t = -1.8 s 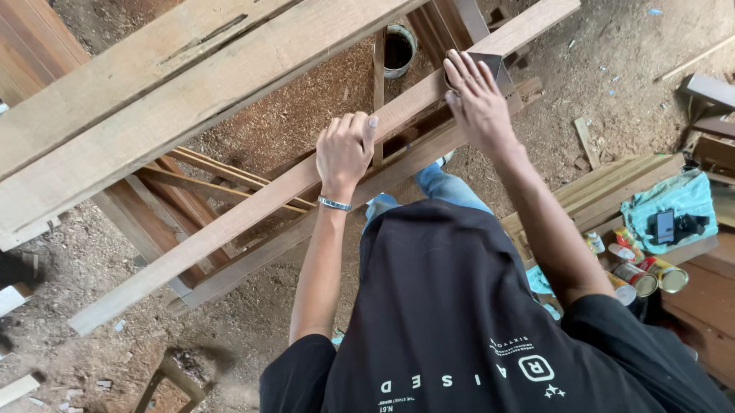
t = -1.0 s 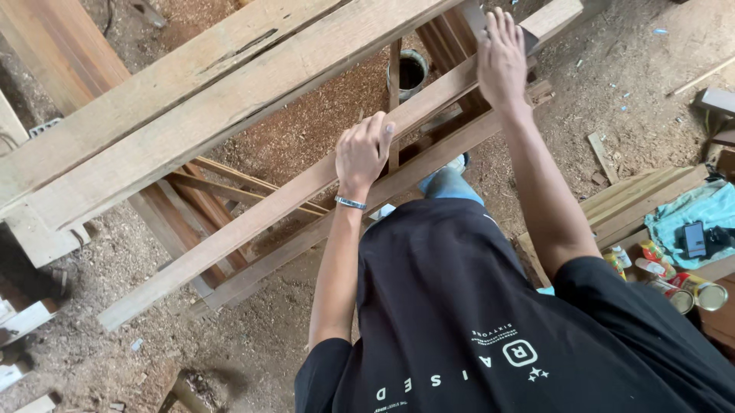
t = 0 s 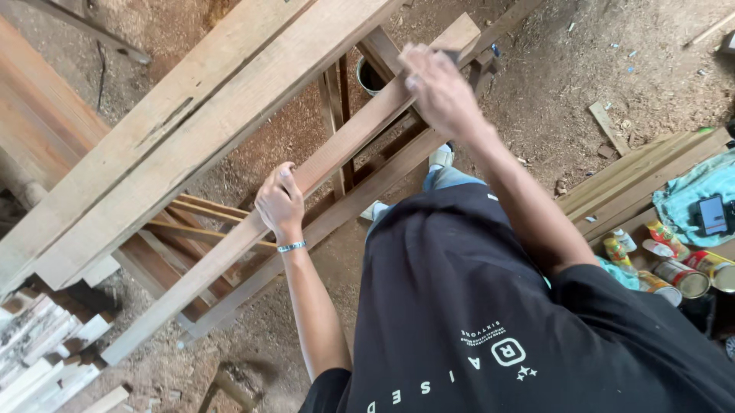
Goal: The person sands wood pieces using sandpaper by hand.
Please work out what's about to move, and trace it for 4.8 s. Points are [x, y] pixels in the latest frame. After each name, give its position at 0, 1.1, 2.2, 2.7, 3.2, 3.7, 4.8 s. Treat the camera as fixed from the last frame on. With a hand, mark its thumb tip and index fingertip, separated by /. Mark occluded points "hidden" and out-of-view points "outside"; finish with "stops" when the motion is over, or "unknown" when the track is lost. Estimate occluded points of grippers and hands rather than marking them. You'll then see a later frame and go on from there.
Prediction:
dark square of sandpaper: [434, 62] [454, 128] [329, 217] [339, 209] [367, 203] [360, 187] [314, 242]
left hand: [282, 167]/[290, 163] [452, 119]/[458, 119] [338, 225]/[328, 204] [352, 221]/[339, 201] [384, 208]/[366, 192] [392, 168]/[357, 179] [327, 225]/[312, 221]
right hand: [414, 76]/[410, 48] [450, 95]/[441, 117] [370, 111]/[384, 115] [367, 123]/[370, 119] [366, 142]/[363, 132] [369, 147]/[371, 139] [365, 154]/[380, 148]

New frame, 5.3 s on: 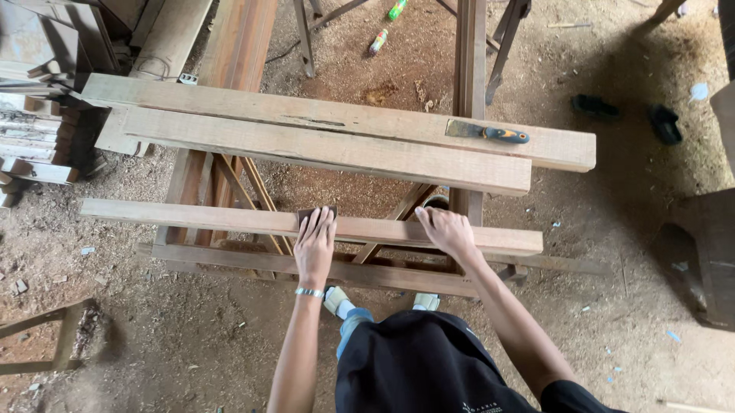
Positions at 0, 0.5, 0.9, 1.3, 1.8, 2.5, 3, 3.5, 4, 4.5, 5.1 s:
dark square of sandpaper: [316, 220] [298, 222] [339, 230] [327, 217] [319, 217] [292, 207] [258, 214] [218, 210] [197, 210] [224, 209] [229, 210]
left hand: [336, 224]/[333, 211] [320, 224]/[317, 212] [350, 235]/[352, 224] [344, 212]/[339, 201] [338, 208]/[337, 205] [316, 213]/[310, 199] [281, 208]/[278, 206] [238, 200]/[230, 194] [218, 203]/[206, 196] [244, 210]/[238, 202] [248, 205]/[239, 198]
right hand: [420, 209]/[429, 224] [419, 207]/[426, 215] [419, 205]/[429, 217] [418, 207]/[426, 214] [406, 201]/[415, 205] [388, 194]/[402, 202] [385, 195]/[392, 200] [351, 185]/[361, 196] [342, 190]/[353, 201] [334, 190]/[350, 191] [330, 181]/[348, 187]

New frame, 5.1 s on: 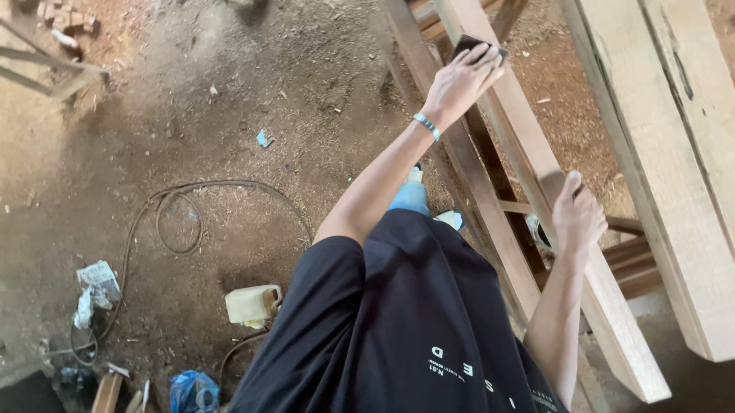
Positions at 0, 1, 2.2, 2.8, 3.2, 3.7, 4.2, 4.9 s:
dark square of sandpaper: [479, 54] outside [432, 8] outside outside outside outside outside
left hand: [496, 76]/[500, 56] outside [430, 35]/[444, 25] outside [428, 24]/[439, 15] outside outside outside
right hand: [580, 171]/[571, 188] [579, 199]/[564, 195] [555, 228]/[539, 246] [550, 226]/[535, 241] [548, 225]/[543, 237] [557, 223]/[548, 235] [556, 222]/[545, 235] [555, 221]/[553, 229]

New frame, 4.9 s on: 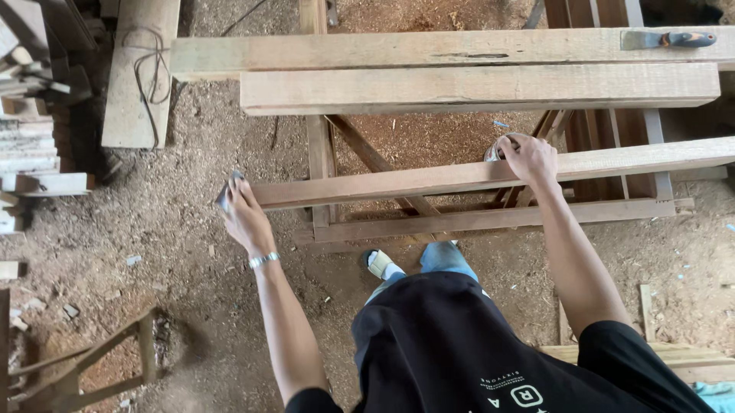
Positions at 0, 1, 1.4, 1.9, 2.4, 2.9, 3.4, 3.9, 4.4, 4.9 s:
dark square of sandpaper: [230, 192] [298, 204] [286, 185] [273, 183] [244, 170] [242, 180] [245, 187] [293, 198] [313, 191] [295, 181]
left hand: [241, 180]/[241, 182] [317, 203]/[306, 192] [306, 180]/[302, 182] [293, 182]/[296, 182] [272, 176]/[268, 174] [268, 172]/[254, 163] [268, 188]/[258, 177] [313, 205]/[308, 193] [332, 196]/[324, 183] [311, 181]/[299, 172]
right hand: [500, 138]/[505, 139] [500, 139]/[507, 141] [498, 138]/[505, 138] [502, 135]/[506, 137] [516, 122]/[515, 134] [512, 125]/[510, 137] [506, 126]/[504, 136] [497, 131]/[504, 143] [462, 139]/[477, 159] [455, 150]/[463, 160]

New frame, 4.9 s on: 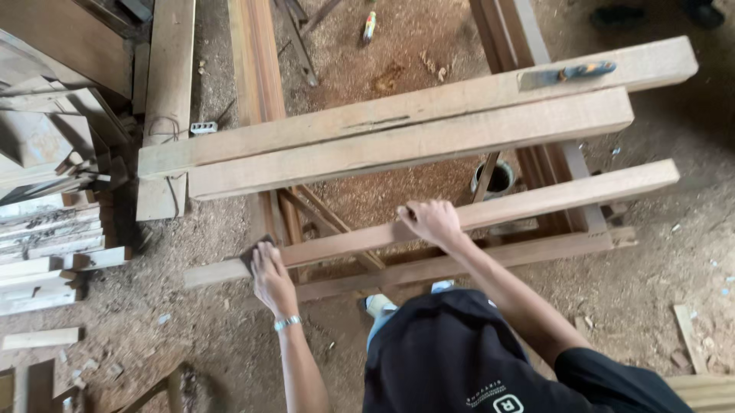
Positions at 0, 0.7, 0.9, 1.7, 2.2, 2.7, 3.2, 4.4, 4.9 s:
dark square of sandpaper: [260, 255] [270, 259] [261, 263] [279, 265] [287, 269] [293, 278] [287, 276] [243, 271] [253, 268]
left hand: [273, 253]/[264, 245] [285, 255]/[277, 248] [274, 259]/[269, 252] [294, 269]/[289, 258] [304, 275]/[299, 263] [310, 286]/[307, 274] [304, 281]/[299, 269] [263, 281]/[251, 267] [270, 279]/[261, 266]
right hand: [399, 209]/[414, 216] [402, 220]/[413, 224] [414, 213]/[411, 208] [508, 159]/[507, 156] [496, 188]/[495, 186] [490, 181]/[488, 181] [493, 178]/[490, 180] [399, 205]/[397, 207] [384, 211]/[384, 219]

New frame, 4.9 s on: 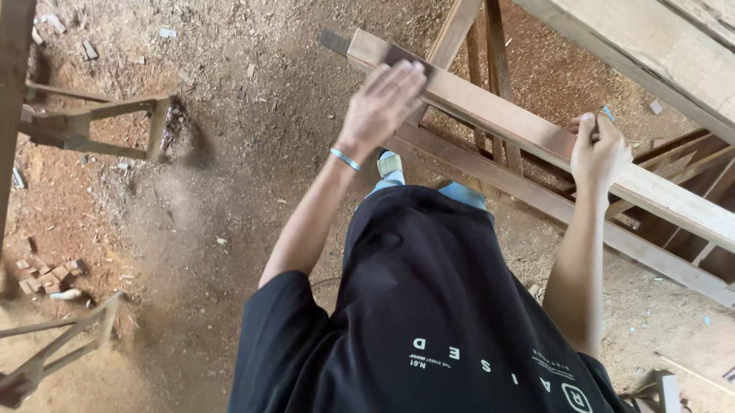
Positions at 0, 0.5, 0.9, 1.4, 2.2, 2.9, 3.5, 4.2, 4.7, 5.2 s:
dark square of sandpaper: [408, 68] [431, 75] [433, 54] [422, 34] [503, 76] [476, 81] [517, 90] [486, 68] [517, 71] [537, 84]
left hand: [416, 97]/[420, 73] [439, 100]/[446, 77] [455, 81]/[457, 53] [443, 69]/[442, 41] [518, 103]/[524, 78] [489, 100]/[489, 77] [522, 112]/[529, 92] [511, 88]/[513, 68] [537, 93]/[539, 71] [552, 103]/[555, 81]
right hand: [591, 119]/[576, 126] [594, 122]/[579, 133] [594, 122]/[582, 130] [603, 122]/[592, 134] [592, 106]/[584, 107] [597, 103]/[587, 112] [598, 95]/[594, 106] unknown

